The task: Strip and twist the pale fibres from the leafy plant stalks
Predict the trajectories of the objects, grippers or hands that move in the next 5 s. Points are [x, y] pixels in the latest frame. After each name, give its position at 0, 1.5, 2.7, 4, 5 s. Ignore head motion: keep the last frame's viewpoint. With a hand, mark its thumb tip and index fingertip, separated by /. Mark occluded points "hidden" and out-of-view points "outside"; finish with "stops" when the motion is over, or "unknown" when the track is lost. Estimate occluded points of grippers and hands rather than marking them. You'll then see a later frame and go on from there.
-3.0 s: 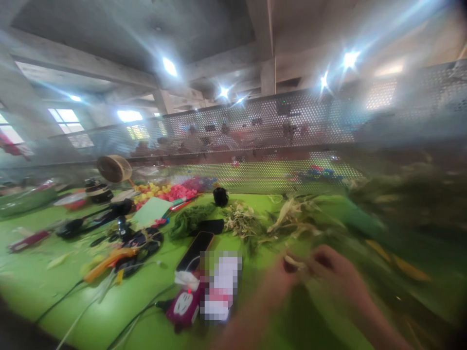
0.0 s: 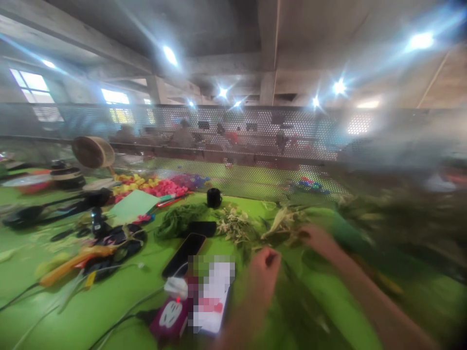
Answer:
pale fibrous plant stalk: [281, 262] [285, 256] [275, 254] [288, 245] [277, 246]
left hand: [279, 257]/[281, 260] [282, 255]/[280, 254] [282, 256]/[278, 259] [294, 252]/[293, 248] [282, 247]/[281, 253]
right hand: [305, 239]/[299, 240] [293, 277]/[295, 284] [287, 280]/[286, 283] [298, 251]/[296, 253] [308, 246]/[308, 237]

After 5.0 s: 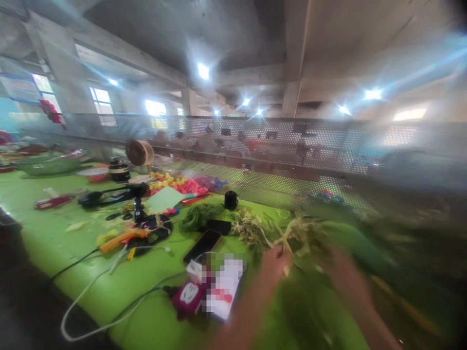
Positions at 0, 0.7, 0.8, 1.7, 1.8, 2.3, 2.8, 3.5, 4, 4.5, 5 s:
pale fibrous plant stalk: [287, 252] [310, 262] [311, 261] [306, 259] [306, 260] [307, 259] [312, 258] [319, 261] [309, 261] [308, 262] [316, 270]
left hand: [292, 253]/[291, 259] [315, 275]/[316, 277] [315, 276]/[314, 277] [310, 266]/[308, 271] [312, 268]/[311, 272] [305, 262]/[306, 269] [310, 274]/[308, 273] [317, 280]/[314, 277] [314, 270]/[307, 269] [303, 261]/[297, 267] [318, 291]/[312, 283]
right hand: [320, 257]/[321, 249] [317, 255]/[315, 263] [318, 255]/[313, 260] [307, 260]/[309, 265] [306, 260]/[312, 270] [310, 261]/[311, 269] [316, 261]/[315, 262] [360, 254]/[345, 249] [307, 265]/[316, 276] [314, 264]/[318, 274] [328, 259]/[326, 267]

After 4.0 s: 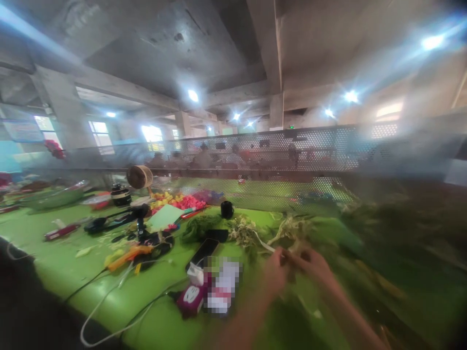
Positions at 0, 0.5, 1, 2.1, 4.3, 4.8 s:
pale fibrous plant stalk: [291, 251] [291, 252] [297, 257] [293, 250] [281, 252] [286, 256]
left hand: [296, 258]/[292, 259] [286, 251]/[284, 258] [299, 274]/[297, 270] [297, 274]/[295, 266] [288, 256]/[286, 252] unknown
right hand: [288, 254]/[297, 262] [294, 252]/[299, 261] [302, 245]/[305, 253] [294, 252]/[297, 255] [289, 257]/[287, 255] [288, 264]/[288, 265]

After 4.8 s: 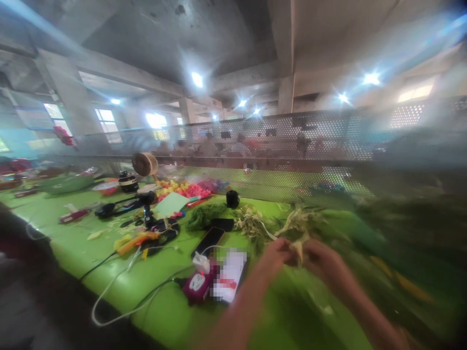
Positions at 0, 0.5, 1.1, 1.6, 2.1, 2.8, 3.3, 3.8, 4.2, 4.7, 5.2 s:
pale fibrous plant stalk: [297, 250] [302, 253] [303, 253] [301, 252] [295, 252] [295, 242] [297, 246] [289, 241] [299, 243] [291, 242] [301, 249]
right hand: [299, 259]/[298, 259] [303, 254]/[303, 257] [302, 253]/[301, 254] [304, 252]/[305, 255] [304, 251]/[303, 251] [302, 251]/[301, 252] [303, 251]/[302, 254] [300, 255]/[299, 254] [304, 252]/[304, 252] [301, 253]/[301, 252] [305, 252]/[306, 254]

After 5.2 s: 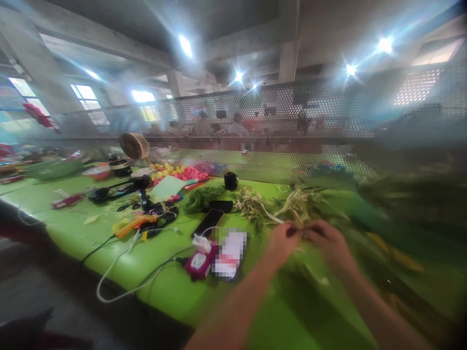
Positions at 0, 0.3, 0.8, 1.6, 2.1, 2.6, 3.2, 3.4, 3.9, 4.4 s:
left hand: [302, 234]/[301, 234] [298, 230]/[299, 232] [298, 231]/[299, 232] [300, 235]/[299, 235] [299, 232]/[297, 235] [298, 230]/[295, 232] [294, 224]/[292, 226] [296, 223]/[294, 225] [297, 229]/[291, 230] [301, 230]/[299, 232]
right hand: [305, 231]/[306, 233] [304, 230]/[302, 226] [303, 231]/[303, 231] [301, 229]/[306, 235] [309, 227]/[305, 231] [300, 230]/[302, 232] [301, 230]/[303, 235] [304, 228]/[307, 235] [304, 231]/[302, 223] [304, 229]/[305, 231]

